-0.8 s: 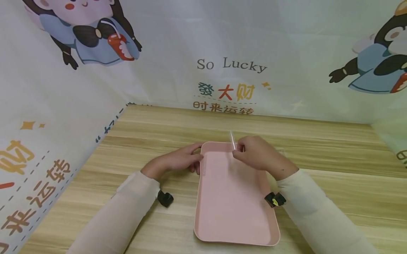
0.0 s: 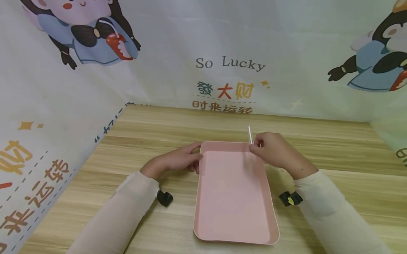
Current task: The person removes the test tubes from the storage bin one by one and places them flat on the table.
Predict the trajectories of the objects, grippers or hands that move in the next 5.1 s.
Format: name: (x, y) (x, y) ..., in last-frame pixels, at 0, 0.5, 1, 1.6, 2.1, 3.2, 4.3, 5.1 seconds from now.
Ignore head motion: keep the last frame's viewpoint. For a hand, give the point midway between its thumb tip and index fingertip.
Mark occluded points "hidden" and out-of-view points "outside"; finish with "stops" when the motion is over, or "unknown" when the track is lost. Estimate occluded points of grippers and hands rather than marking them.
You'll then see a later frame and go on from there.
clear test tube: (251, 136) (260, 137) (268, 140) (280, 143) (288, 147) (290, 157) stops
right hand: (246, 148) (254, 149) (261, 151) (271, 153) (278, 156) (281, 162) stops

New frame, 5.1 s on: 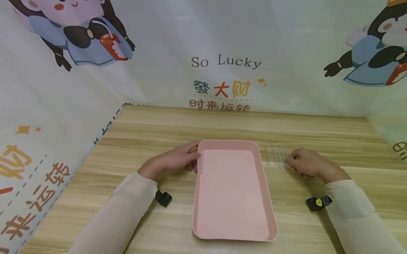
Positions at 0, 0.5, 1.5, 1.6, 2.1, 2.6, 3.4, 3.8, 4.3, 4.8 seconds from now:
right hand: (278, 162) (277, 160) (268, 154) (267, 154) (258, 155) (242, 154) (215, 158) (208, 161) (202, 164) (201, 168)

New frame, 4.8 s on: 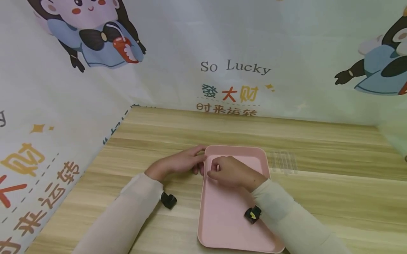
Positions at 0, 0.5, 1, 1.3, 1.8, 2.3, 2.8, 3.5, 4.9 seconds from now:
clear test tube: (209, 168) (209, 168) (209, 168) (209, 167) (210, 167) (210, 167) (218, 154) (239, 142) (297, 148)
right hand: (207, 171) (207, 173) (208, 173) (208, 173) (211, 175) (213, 176) (219, 165) (235, 156) (285, 158)

